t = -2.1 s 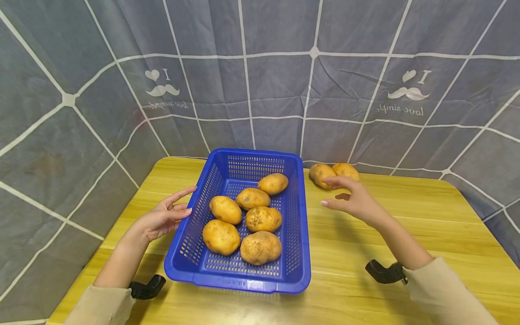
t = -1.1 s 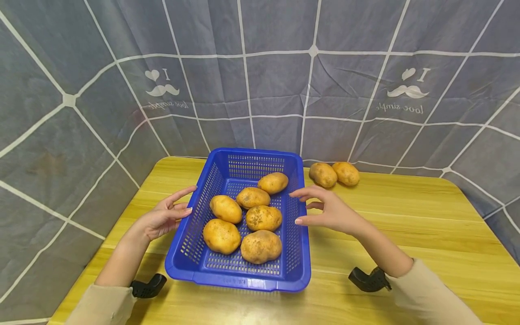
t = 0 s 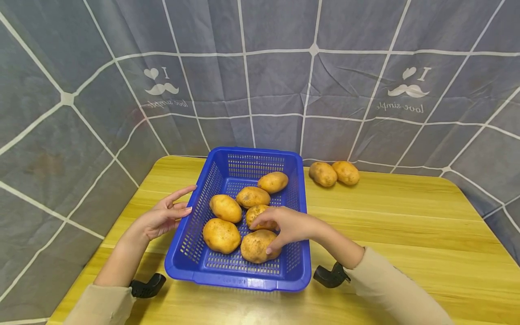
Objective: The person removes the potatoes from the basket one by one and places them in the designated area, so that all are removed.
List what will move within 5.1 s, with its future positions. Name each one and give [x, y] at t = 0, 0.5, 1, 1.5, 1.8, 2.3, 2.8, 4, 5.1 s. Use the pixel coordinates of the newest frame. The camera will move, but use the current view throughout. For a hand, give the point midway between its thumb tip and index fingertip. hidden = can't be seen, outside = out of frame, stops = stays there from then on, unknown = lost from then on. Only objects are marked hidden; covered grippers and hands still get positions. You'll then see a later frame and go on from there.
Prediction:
large yellow potato: [261, 246] [260, 249] [261, 252] [261, 253] [258, 252] [256, 251] [260, 247] [285, 226] [304, 213]
right hand: [257, 241] [255, 250] [255, 253] [254, 255] [253, 252] [251, 249] [256, 242] [285, 219] [305, 207]

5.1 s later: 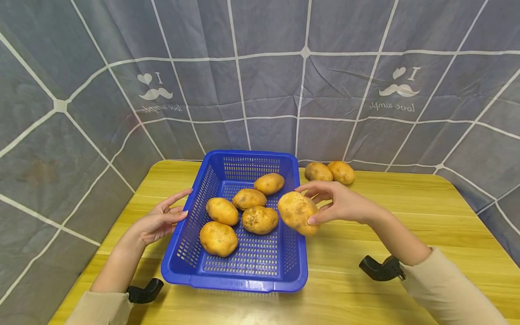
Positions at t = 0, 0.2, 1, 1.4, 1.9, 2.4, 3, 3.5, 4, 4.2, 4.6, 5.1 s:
large yellow potato: [299, 213] [302, 211] [311, 205] [316, 203] [326, 199] [334, 199] [342, 197] [349, 195] [356, 193] [359, 192] [364, 191] [366, 191]
right hand: [300, 207] [303, 205] [313, 199] [318, 197] [329, 194] [336, 193] [345, 192] [353, 189] [360, 188] [363, 187] [369, 185] [372, 185]

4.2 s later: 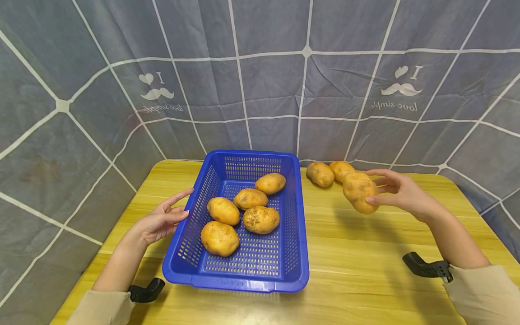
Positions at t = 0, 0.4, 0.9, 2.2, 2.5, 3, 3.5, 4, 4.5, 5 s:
large yellow potato: [361, 192] [366, 191] [367, 191] [373, 189] [372, 187] [370, 181] [366, 175] [366, 175] [373, 174] [373, 174]
right hand: [365, 187] [371, 185] [374, 184] [379, 183] [376, 183] [375, 177] [371, 171] [371, 171] [376, 169] [373, 167]

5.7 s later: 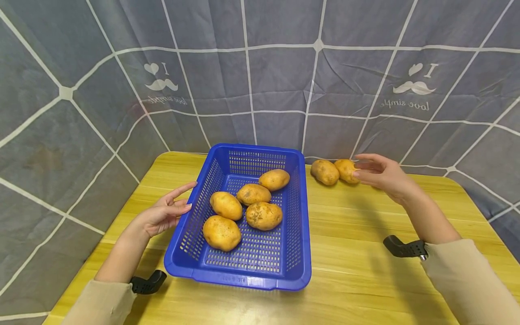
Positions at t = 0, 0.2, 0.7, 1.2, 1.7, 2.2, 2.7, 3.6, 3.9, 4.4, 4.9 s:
right hand: [351, 166] [343, 168] [325, 171] [299, 168] [276, 172] [259, 173] [253, 183] [257, 208] [258, 213] [257, 217] [253, 221]

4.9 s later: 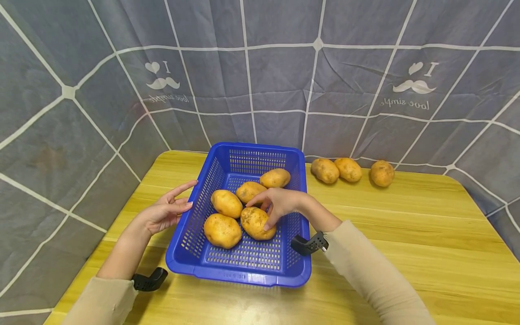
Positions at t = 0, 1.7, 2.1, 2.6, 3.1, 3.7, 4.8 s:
yellow potato with dark speckles: [258, 223] [255, 227] [252, 226] [253, 216] [259, 207] [269, 204] [289, 196]
right hand: [253, 219] [250, 221] [248, 218] [251, 209] [259, 200] [268, 196] [292, 188]

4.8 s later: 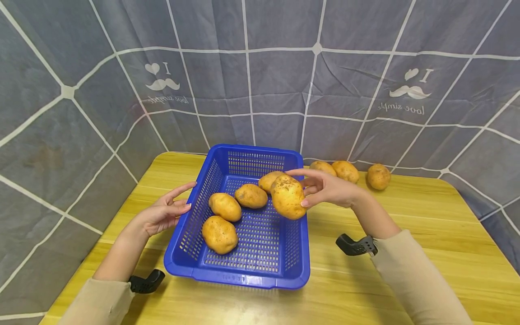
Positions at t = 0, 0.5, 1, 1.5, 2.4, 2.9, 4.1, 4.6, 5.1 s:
yellow potato with dark speckles: [288, 197] [301, 195] [314, 196] [323, 197] [332, 202] [331, 201] stops
right hand: [291, 189] [305, 188] [318, 190] [328, 190] [337, 195] stops

